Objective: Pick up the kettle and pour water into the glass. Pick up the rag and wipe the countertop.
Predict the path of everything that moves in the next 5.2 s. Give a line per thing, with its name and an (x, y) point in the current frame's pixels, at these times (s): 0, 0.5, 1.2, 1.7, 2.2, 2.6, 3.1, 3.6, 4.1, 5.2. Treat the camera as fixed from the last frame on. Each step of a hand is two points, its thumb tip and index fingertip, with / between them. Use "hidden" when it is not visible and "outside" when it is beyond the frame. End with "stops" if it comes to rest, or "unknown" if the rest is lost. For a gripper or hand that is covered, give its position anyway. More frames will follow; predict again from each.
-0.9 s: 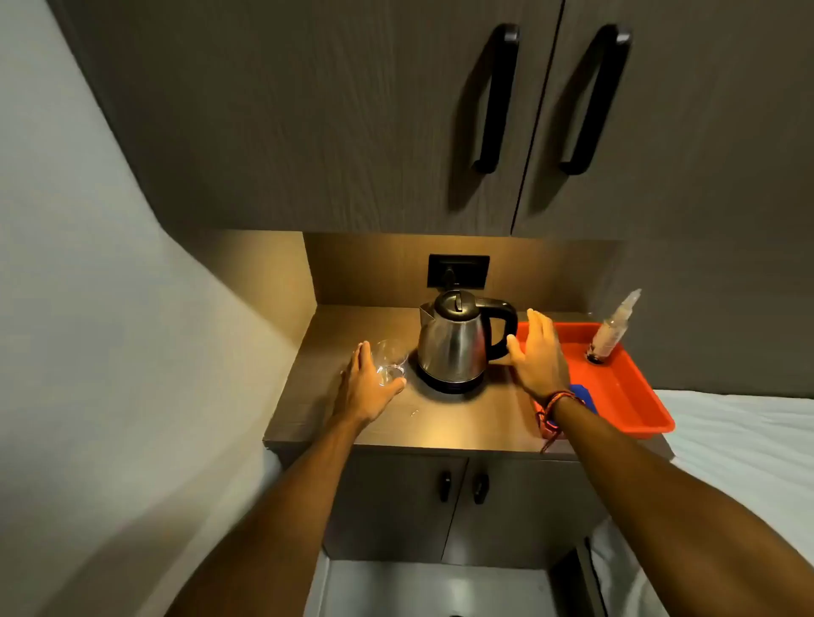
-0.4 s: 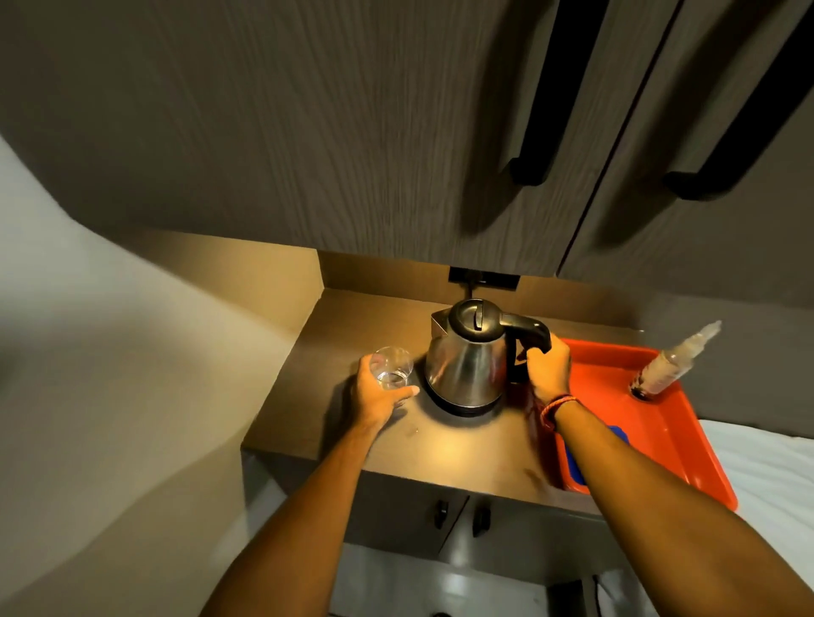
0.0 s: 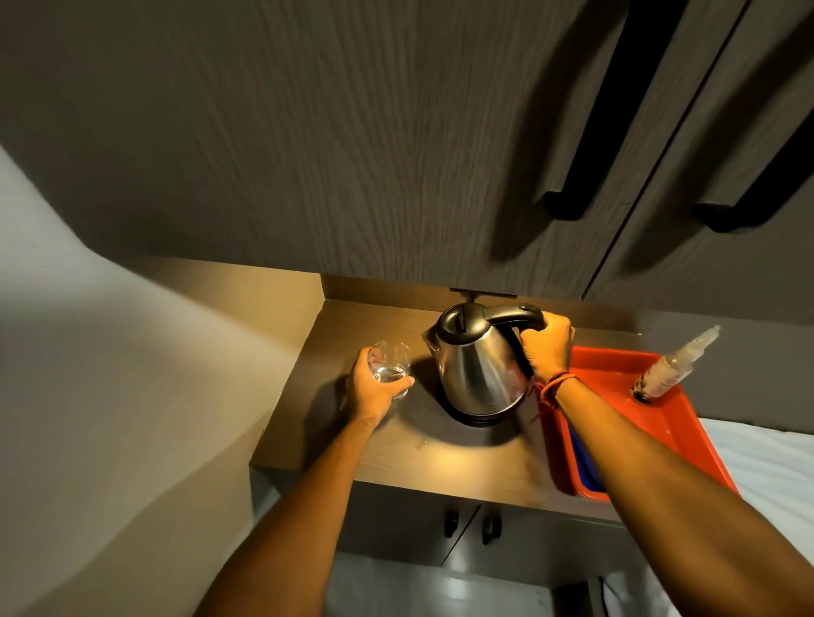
stainless steel electric kettle: (478, 364) (462, 351) (443, 353) (440, 357) (448, 350) (460, 356) (490, 361) (480, 364) stops
clear drinking glass: (390, 365) (389, 372) (378, 384) (375, 387) (378, 380) (385, 358) (391, 366) (388, 364) (375, 371) (375, 371)
blue cloth rag: (586, 466) (586, 466) (586, 466) (586, 466) (586, 466) (586, 466) (586, 466) (586, 466) (586, 466) (448, 409)
left hand: (413, 383)/(377, 352) (408, 390)/(382, 359) (396, 408)/(374, 375) (393, 411)/(372, 376) (397, 402)/(376, 368) (410, 380)/(383, 347) (414, 383)/(383, 352) (407, 385)/(378, 352) (442, 372)/(414, 324) (428, 393)/(427, 393)
right hand: (527, 333)/(521, 333) (483, 298)/(486, 297) (435, 300)/(447, 292) (428, 305)/(442, 297) (459, 302)/(464, 293) (519, 325)/(507, 321) (553, 352)/(542, 339) (539, 368)/(534, 344) (615, 422)/(621, 416) (458, 405)/(459, 393)

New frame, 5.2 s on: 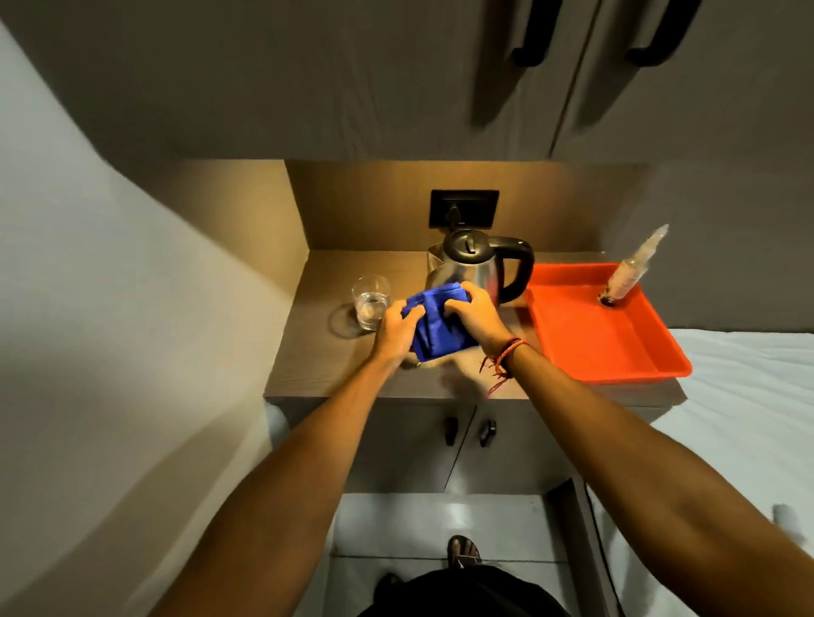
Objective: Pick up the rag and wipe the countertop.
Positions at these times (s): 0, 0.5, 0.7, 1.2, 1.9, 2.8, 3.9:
clear drinking glass: (371, 304) (371, 304) (373, 294) (319, 292) (311, 280) (389, 309) (395, 317)
blue cloth rag: (439, 322) (409, 357) (407, 353) (378, 313) (367, 342) (423, 371) (571, 350)
left hand: (419, 311)/(418, 314) (380, 324)/(342, 303) (396, 310)/(348, 281) (343, 306)/(302, 286) (335, 294)/(295, 273) (403, 328)/(378, 297) (514, 347)/(508, 334)
right hand: (447, 315)/(447, 307) (408, 364)/(411, 334) (400, 362)/(405, 332) (362, 321)/(373, 293) (361, 357)/(362, 325) (436, 353)/(450, 334) (590, 356)/(602, 343)

